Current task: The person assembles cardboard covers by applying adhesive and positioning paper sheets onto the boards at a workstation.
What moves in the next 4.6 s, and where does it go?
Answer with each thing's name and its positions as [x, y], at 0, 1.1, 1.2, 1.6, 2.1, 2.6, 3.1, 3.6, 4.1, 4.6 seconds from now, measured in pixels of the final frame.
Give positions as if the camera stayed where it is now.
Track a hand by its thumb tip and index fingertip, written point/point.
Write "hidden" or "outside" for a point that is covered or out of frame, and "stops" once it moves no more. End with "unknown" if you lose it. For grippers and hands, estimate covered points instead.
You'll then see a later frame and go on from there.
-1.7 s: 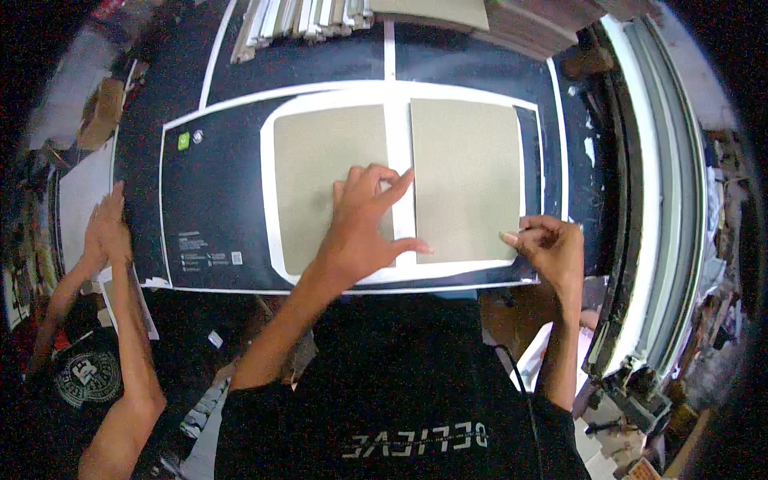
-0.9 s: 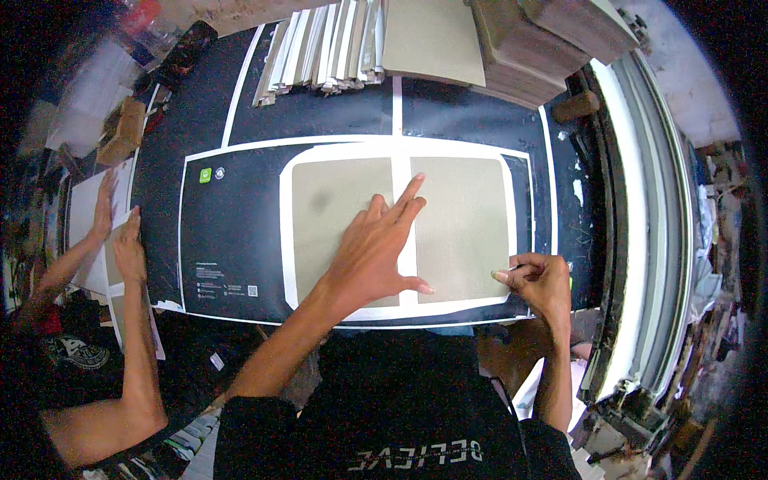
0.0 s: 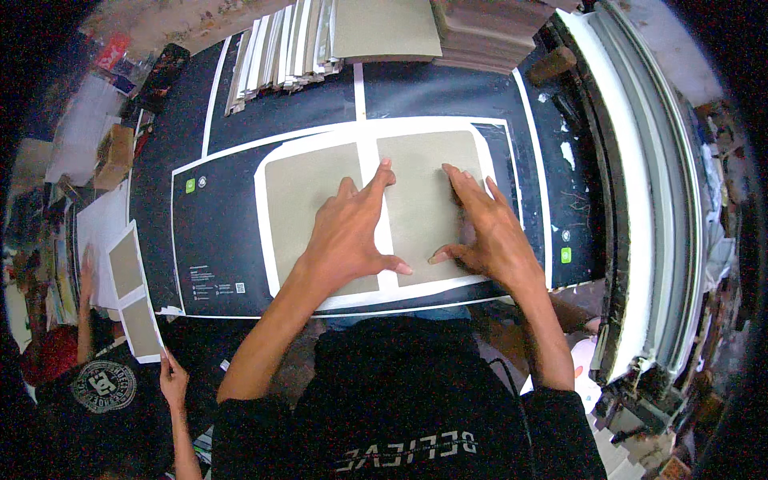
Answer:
narrow cardboard spine strip: [236, 72] [236, 72] [241, 70] [220, 85] [380, 129] [410, 187] [375, 214] stops
left hand: [402, 270]/[384, 161] [241, 111]/[231, 115] [234, 110]/[226, 118] [218, 121]/[223, 124] [359, 249]/[359, 238] [373, 250]/[361, 225] [386, 216]/[370, 160] stops
right hand: [445, 256]/[450, 166] [434, 257]/[437, 171] [441, 256]/[444, 171] [442, 257]/[441, 171] [375, 234]/[375, 218] [407, 251]/[407, 247] [392, 270]/[392, 272] [396, 270]/[392, 272] [389, 267]/[392, 269] [396, 266]/[409, 258]

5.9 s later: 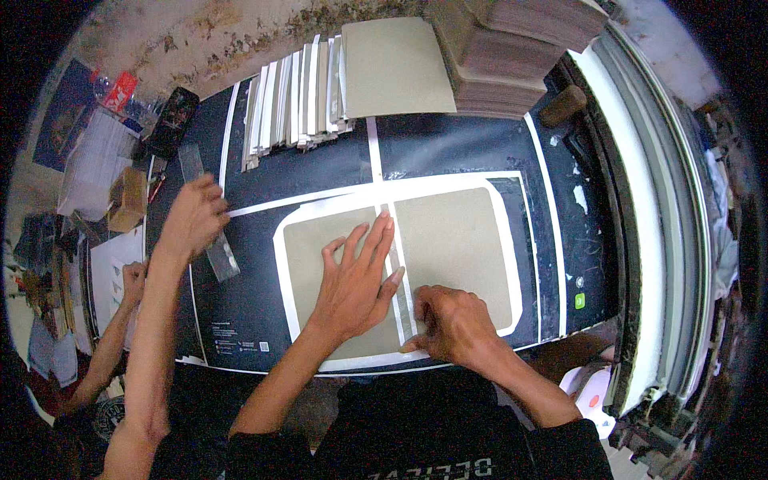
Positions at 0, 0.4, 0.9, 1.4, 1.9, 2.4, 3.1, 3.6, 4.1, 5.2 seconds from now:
grey cardboard panel: [454, 263] [454, 263] [454, 263] [454, 263] [454, 263] [433, 269] [439, 276] stops
grey cardboard panel: [338, 283] [338, 283] [338, 283] [338, 283] [338, 283] [312, 294] [322, 298] stops
white cover paper sheet: [396, 272] [396, 272] [396, 272] [396, 272] [396, 272] [371, 285] stops
narrow cardboard spine strip: [396, 274] [396, 273] [394, 273] [394, 273] [394, 273] [372, 287] stops
left hand: [396, 276]/[389, 223] [393, 272]/[384, 222] [408, 285]/[398, 233] [435, 290]/[419, 241] [439, 288]/[418, 240] [409, 294]/[381, 246] [450, 215]/[450, 182] [446, 192]/[457, 168] [449, 196]/[457, 160] [449, 194]/[467, 154]
right hand: [412, 345]/[426, 314] [407, 340]/[424, 312] [444, 280]/[463, 242] [455, 239]/[459, 201] [462, 167]/[472, 215] [462, 163]/[461, 160] [467, 197]/[458, 183] [469, 198]/[463, 184] [468, 195]/[465, 186] [474, 198]/[467, 186]

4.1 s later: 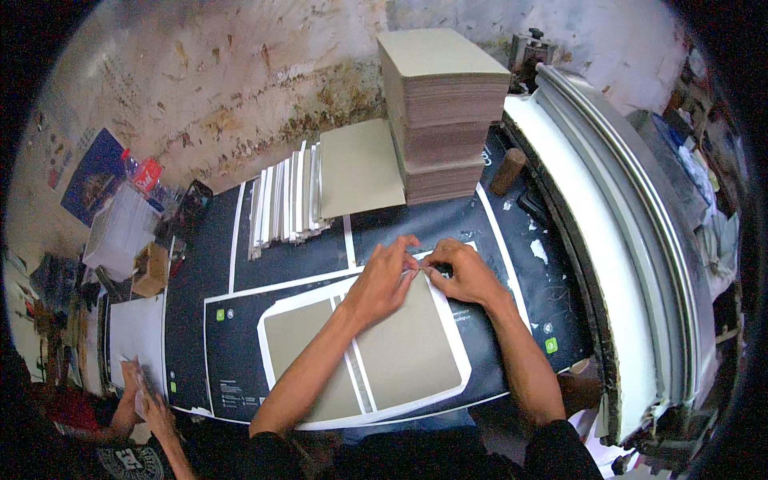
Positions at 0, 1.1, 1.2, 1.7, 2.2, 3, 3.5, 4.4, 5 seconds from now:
grey cardboard panel: [404, 343] [404, 343] [404, 343] [404, 343] [404, 343] [404, 343] [404, 343] [404, 343] [423, 340]
grey cardboard panel: [310, 362] [310, 362] [310, 362] [310, 362] [310, 362] [310, 362] [310, 362] [310, 362] [330, 359]
white cover paper sheet: [354, 355] [354, 355] [354, 355] [354, 355] [354, 355] [354, 355] [354, 355] [354, 355] [375, 352]
narrow cardboard spine strip: [353, 355] [353, 355] [353, 355] [353, 355] [353, 355] [353, 355] [353, 355] [353, 355] [375, 352]
left hand: [412, 275]/[415, 243] [412, 273]/[422, 236] [410, 271]/[422, 238] [410, 291]/[416, 258] [416, 275]/[427, 236] [412, 295]/[419, 253] [390, 335]/[379, 295] [286, 335]/[258, 312] [312, 324]/[288, 299]
right hand: [431, 271]/[428, 264] [435, 274]/[429, 264] [434, 273]/[429, 265] [429, 269]/[428, 263] [436, 272]/[434, 266] [440, 271]/[433, 265] [411, 304]/[426, 230] [361, 355]/[345, 319] [362, 342]/[347, 303]

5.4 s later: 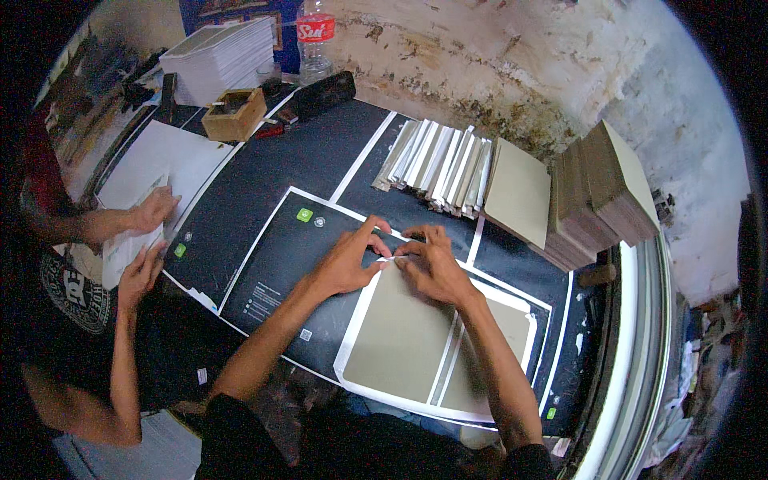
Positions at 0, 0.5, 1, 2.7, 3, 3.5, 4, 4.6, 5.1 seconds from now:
left hand: [384, 267]/[387, 231] [379, 269]/[381, 220] [377, 261]/[377, 216] [375, 265]/[359, 216] [374, 264]/[357, 215] [376, 263]/[359, 214] [390, 301]/[386, 234] [383, 313]/[377, 246] [377, 313]/[379, 252]
right hand: [404, 265]/[401, 253] [400, 268]/[391, 248] [400, 271]/[394, 257] [395, 267]/[389, 257] [399, 271]/[393, 261] [406, 298]/[400, 283] [417, 291]/[424, 239] [394, 298]/[406, 245] [394, 292]/[402, 246]

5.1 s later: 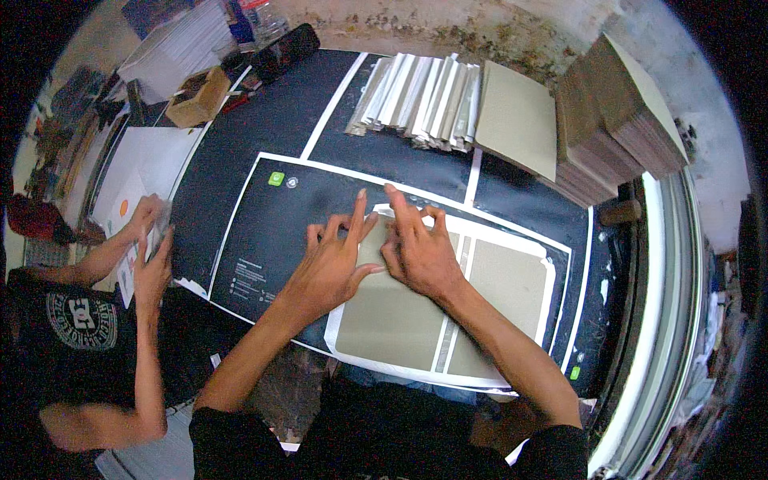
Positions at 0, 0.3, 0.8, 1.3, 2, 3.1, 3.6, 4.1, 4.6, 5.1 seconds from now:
grey cardboard panel: [500, 312] [500, 312] [500, 312] [500, 312] [500, 312] [500, 312] [467, 333] [436, 253] [588, 186] [361, 281]
grey cardboard panel: [394, 300] [394, 300] [394, 300] [394, 300] [394, 300] [394, 300] [351, 288] [426, 347] [376, 306] [259, 244]
white cover paper sheet: [454, 306] [454, 306] [454, 306] [454, 306] [454, 306] [454, 306] [415, 316] [428, 303] [482, 254] [307, 263]
narrow cardboard spine strip: [454, 306] [454, 306] [454, 306] [454, 306] [454, 306] [454, 306] [417, 317] [440, 297] [482, 256] [307, 264]
left hand: [374, 269]/[365, 200] [373, 260]/[375, 198] [466, 300]/[484, 263] [525, 305]/[542, 260] [520, 292]/[538, 272] [311, 349]/[327, 364] [328, 324]/[316, 311] [361, 301]/[351, 265] [315, 284]/[300, 239] [256, 189]/[256, 154]
right hand: [388, 243]/[388, 190] [385, 245]/[376, 208] [595, 223]/[582, 230] [591, 225]/[575, 238] [583, 231]/[597, 225] [430, 293]/[427, 235] [376, 297]/[346, 215] [546, 271]/[519, 256] [659, 208]/[668, 134] [401, 265]/[426, 210]

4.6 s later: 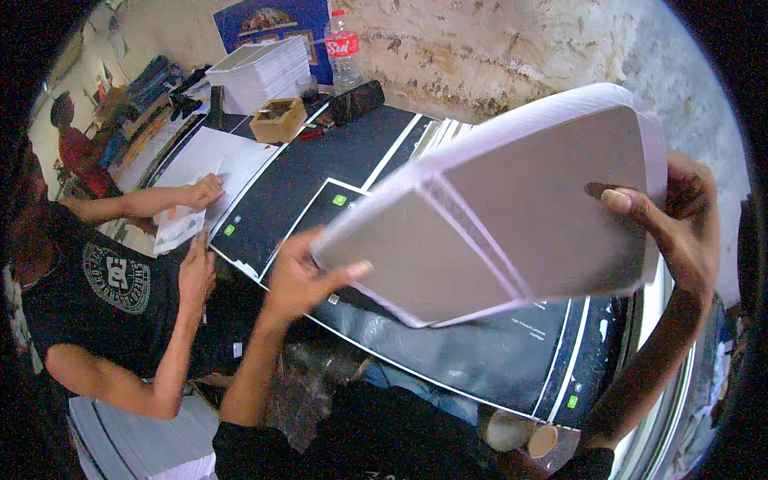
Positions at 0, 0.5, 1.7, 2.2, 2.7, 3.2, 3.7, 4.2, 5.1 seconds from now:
grey cardboard panel: [552, 204] [391, 292] [324, 244] stops
grey cardboard panel: [414, 262] [313, 249] [266, 214] [266, 214] [266, 214] [266, 214] [266, 214] [266, 214] hidden
white cover paper sheet: [480, 238] [350, 271] [288, 228] stops
narrow cardboard spine strip: [480, 238] [350, 271] [288, 228] [288, 228] [288, 228] [288, 228] [288, 228] [288, 228] hidden
left hand: [363, 272]/[357, 240] [317, 208]/[322, 180] [550, 247]/[543, 255] [551, 263]/[551, 261] [541, 244]/[541, 245] [536, 235]/[523, 250] [541, 249]/[541, 248] [527, 224]/[522, 245] [509, 206]/[506, 220]
right hand: [603, 210]/[614, 163] [425, 286]/[450, 247] [545, 259]/[551, 249] [572, 259]/[575, 244] [530, 265]/[558, 239] [555, 264]/[551, 267] [545, 268]/[550, 263] [558, 258]/[555, 255] [529, 354]/[527, 367]

